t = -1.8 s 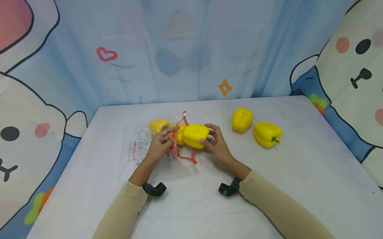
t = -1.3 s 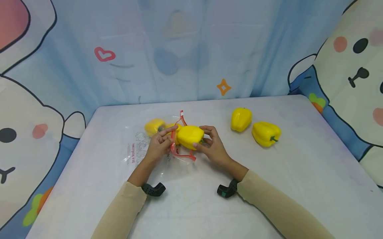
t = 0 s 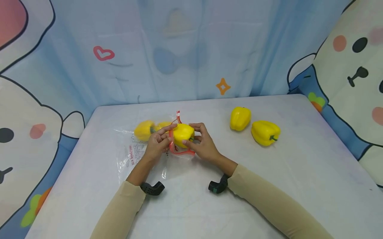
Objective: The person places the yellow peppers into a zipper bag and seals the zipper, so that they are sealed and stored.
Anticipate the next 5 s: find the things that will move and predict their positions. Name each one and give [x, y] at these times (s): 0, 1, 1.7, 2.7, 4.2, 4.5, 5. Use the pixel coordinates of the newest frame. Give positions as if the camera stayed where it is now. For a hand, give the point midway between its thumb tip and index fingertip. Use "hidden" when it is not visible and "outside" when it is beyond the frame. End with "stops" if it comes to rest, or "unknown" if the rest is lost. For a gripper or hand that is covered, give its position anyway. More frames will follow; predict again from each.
yellow bell pepper: [145, 131] [142, 133] [138, 134] [132, 137] stops
yellow bell pepper: [164, 129] [162, 128] [158, 128] [152, 130] stops
yellow bell pepper: [183, 135] [183, 137] [180, 138] [173, 135] [172, 136] [173, 138] [174, 141]
left hand: [185, 132] [187, 133] [187, 133] [189, 136] [191, 140] [193, 143] [192, 143]
right hand: [197, 133] [197, 133] [194, 135] [191, 134] [193, 148] [195, 153] [243, 137]

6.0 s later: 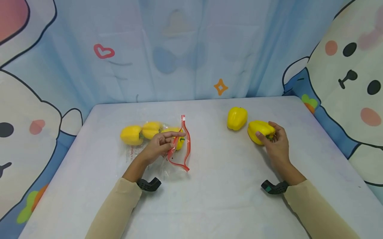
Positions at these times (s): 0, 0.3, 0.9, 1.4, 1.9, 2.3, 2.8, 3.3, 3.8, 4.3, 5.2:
yellow bell pepper: [261, 132] [261, 132] [264, 131] [263, 130] [263, 132] [257, 131] [243, 131] [211, 138] [197, 144] [189, 152] [181, 153]
right hand: [273, 126] [272, 127] [278, 126] [277, 126] [277, 128] [272, 128] [259, 128] [228, 134] [213, 136] [204, 142] [193, 148]

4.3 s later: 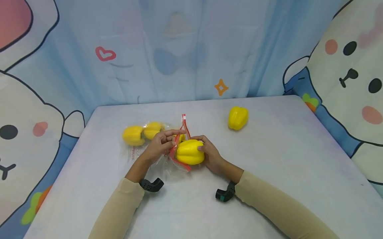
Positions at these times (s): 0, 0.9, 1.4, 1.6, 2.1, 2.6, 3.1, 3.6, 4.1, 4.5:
yellow bell pepper: [190, 152] [182, 154] [181, 154] [181, 154] [179, 155] [177, 156] [174, 156] [172, 157] [169, 160] [168, 159]
right hand: [205, 143] [194, 149] [197, 147] [198, 148] [195, 149] [194, 151] [192, 152] [189, 153] stops

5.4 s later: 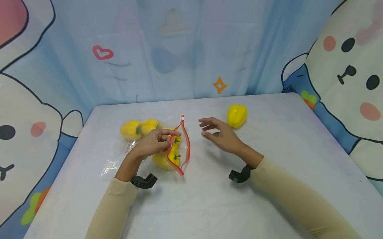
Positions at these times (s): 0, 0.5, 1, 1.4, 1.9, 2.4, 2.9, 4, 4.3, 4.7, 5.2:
yellow bell pepper: [166, 158] [166, 158] [166, 158] [166, 158] [166, 158] [166, 158] [166, 158] [166, 158] [166, 158] [163, 159] [158, 160]
yellow bell pepper: [237, 116] [236, 116] [233, 117] [231, 117] [230, 117] [230, 116] [220, 127] [195, 146] [191, 148] [187, 150] [182, 150]
right hand: [211, 126] [246, 107] [248, 114] [247, 112] [243, 112] [243, 112] [233, 125] [210, 142] [206, 143] [201, 146] [195, 146]

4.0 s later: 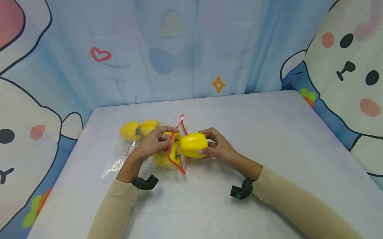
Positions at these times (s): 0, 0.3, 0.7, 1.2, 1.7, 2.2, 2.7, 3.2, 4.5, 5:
yellow bell pepper: [166, 158] [166, 158] [162, 159] [157, 161] [154, 161] [152, 162] [151, 162] [149, 162] [146, 163] [146, 163]
yellow bell pepper: [194, 145] [190, 148] [186, 150] [181, 151] [179, 153] [178, 154] [177, 155] [175, 156] [170, 158] [169, 158]
right hand: [209, 141] [205, 143] [201, 146] [194, 145] [193, 148] [194, 147] [193, 149] [192, 149] [191, 153] [189, 153]

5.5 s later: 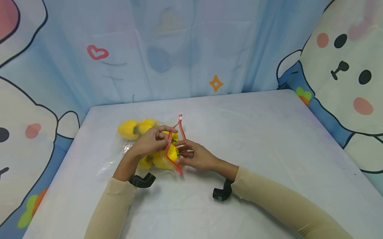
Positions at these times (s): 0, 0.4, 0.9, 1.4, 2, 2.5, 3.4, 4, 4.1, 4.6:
clear zipper bag with red seal: [147, 147] [147, 147] [147, 147] [147, 147] [151, 148] [151, 148] [154, 149] [154, 150] stops
yellow bell pepper: [148, 127] [148, 127] [148, 127] [148, 127] [150, 129] [148, 128] [153, 130] [155, 131] stops
yellow bell pepper: [165, 158] [164, 159] [163, 159] [164, 159] [170, 158] [170, 157] [169, 158] [169, 160] [169, 160] [173, 159]
left hand: [184, 137] [184, 137] [183, 137] [183, 139] [192, 140] [186, 126] [191, 114] stops
right hand: [186, 152] [185, 153] [185, 153] [194, 135] [195, 118] [193, 118] [191, 117] [192, 119] stops

